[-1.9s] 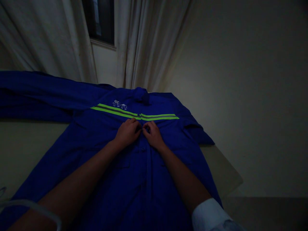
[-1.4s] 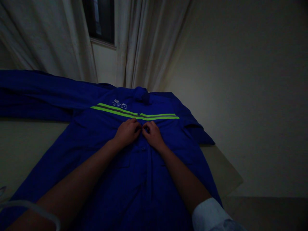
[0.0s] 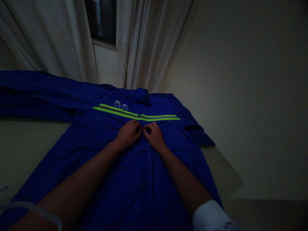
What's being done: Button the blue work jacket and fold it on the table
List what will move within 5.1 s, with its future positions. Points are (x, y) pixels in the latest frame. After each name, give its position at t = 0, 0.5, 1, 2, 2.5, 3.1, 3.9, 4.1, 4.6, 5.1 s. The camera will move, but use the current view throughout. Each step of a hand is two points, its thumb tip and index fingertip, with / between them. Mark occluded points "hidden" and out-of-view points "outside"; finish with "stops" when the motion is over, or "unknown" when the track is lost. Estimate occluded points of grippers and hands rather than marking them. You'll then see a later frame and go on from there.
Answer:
blue button-up work jacket with long green stripes: (134, 155) (134, 155) (134, 155) (134, 156) (134, 156) (134, 156) (133, 156) (133, 155) (135, 149) (131, 144)
left hand: (141, 130)/(141, 130) (141, 130)/(141, 130) (141, 130)/(141, 127) (142, 131)/(142, 131) (143, 130)/(142, 130) (144, 130)/(142, 129) (142, 129)/(142, 131) (142, 129)/(141, 130) (145, 128)/(143, 129) (146, 129)/(147, 123)
right hand: (144, 130)/(142, 130) (144, 130)/(142, 129) (145, 128)/(144, 128) (146, 127)/(145, 127) (146, 127)/(145, 127) (146, 127)/(145, 128) (145, 127)/(145, 127) (145, 127)/(145, 127) (149, 108)/(148, 106) unknown

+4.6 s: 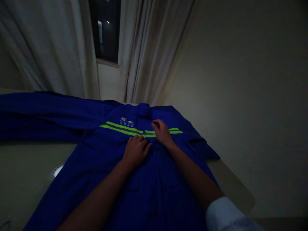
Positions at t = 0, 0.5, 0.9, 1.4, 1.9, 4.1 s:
blue button-up work jacket with long green stripes: (141, 168) (136, 162) (139, 164) (143, 162) (142, 164) (144, 168)
left hand: (150, 144)/(148, 145) (151, 146)/(151, 139) (150, 144)/(150, 143) (144, 143)/(142, 135) (144, 141)/(143, 135) (109, 137)/(110, 127)

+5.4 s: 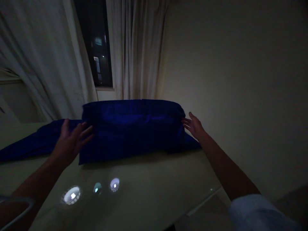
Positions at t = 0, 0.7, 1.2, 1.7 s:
blue button-up work jacket with long green stripes: (135, 130) (132, 174) (148, 176) (173, 121)
right hand: (188, 115)/(185, 115) (199, 159)/(193, 152) (188, 157)/(185, 153) (163, 89)/(166, 90)

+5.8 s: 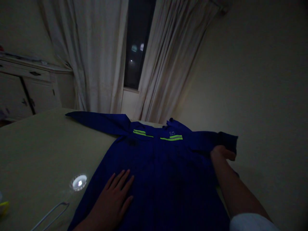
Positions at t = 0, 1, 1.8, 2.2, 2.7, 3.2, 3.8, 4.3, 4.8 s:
dark blue work jacket with short green pocket stripes: (156, 173) (150, 165) (153, 170) (151, 164) (149, 166) (149, 167) (159, 173) (156, 182) (155, 183)
right hand: (215, 138)/(221, 135) (156, 123)/(157, 122) (153, 134)/(154, 135) (154, 134)/(154, 135) (155, 134)/(153, 135) (159, 132)/(157, 134) (151, 226)/(154, 212) outside outside

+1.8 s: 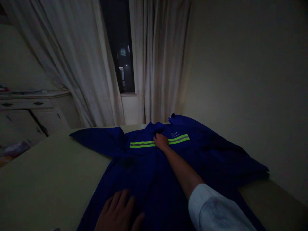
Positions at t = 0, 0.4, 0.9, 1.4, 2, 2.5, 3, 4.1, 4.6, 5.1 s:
dark blue work jacket with short green pocket stripes: (161, 176) (157, 170) (156, 173) (157, 173) (164, 183) (161, 196) (160, 197) (166, 197) (164, 188) (161, 182)
right hand: (155, 137)/(157, 137) (155, 136)/(157, 137) (156, 135)/(156, 137) (160, 133)/(159, 135) outside outside outside outside (167, 177)/(164, 172) (160, 145)/(161, 144)

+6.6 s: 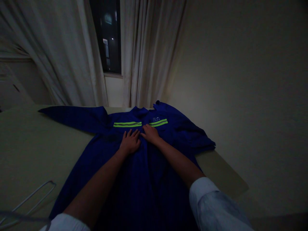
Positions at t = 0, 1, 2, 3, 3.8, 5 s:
dark blue work jacket with short green pocket stripes: (142, 160) (141, 158) (144, 161) (138, 164) (137, 169) (137, 163)
left hand: (139, 140)/(140, 132) (139, 139)/(141, 132) (140, 139)/(142, 132) (141, 150)/(143, 146) (163, 159)/(162, 146) outside/(157, 222)
right hand: (141, 134)/(143, 129) (143, 131)/(146, 129) (144, 136)/(145, 136) outside (171, 218)/(167, 216) (166, 224)/(163, 218)

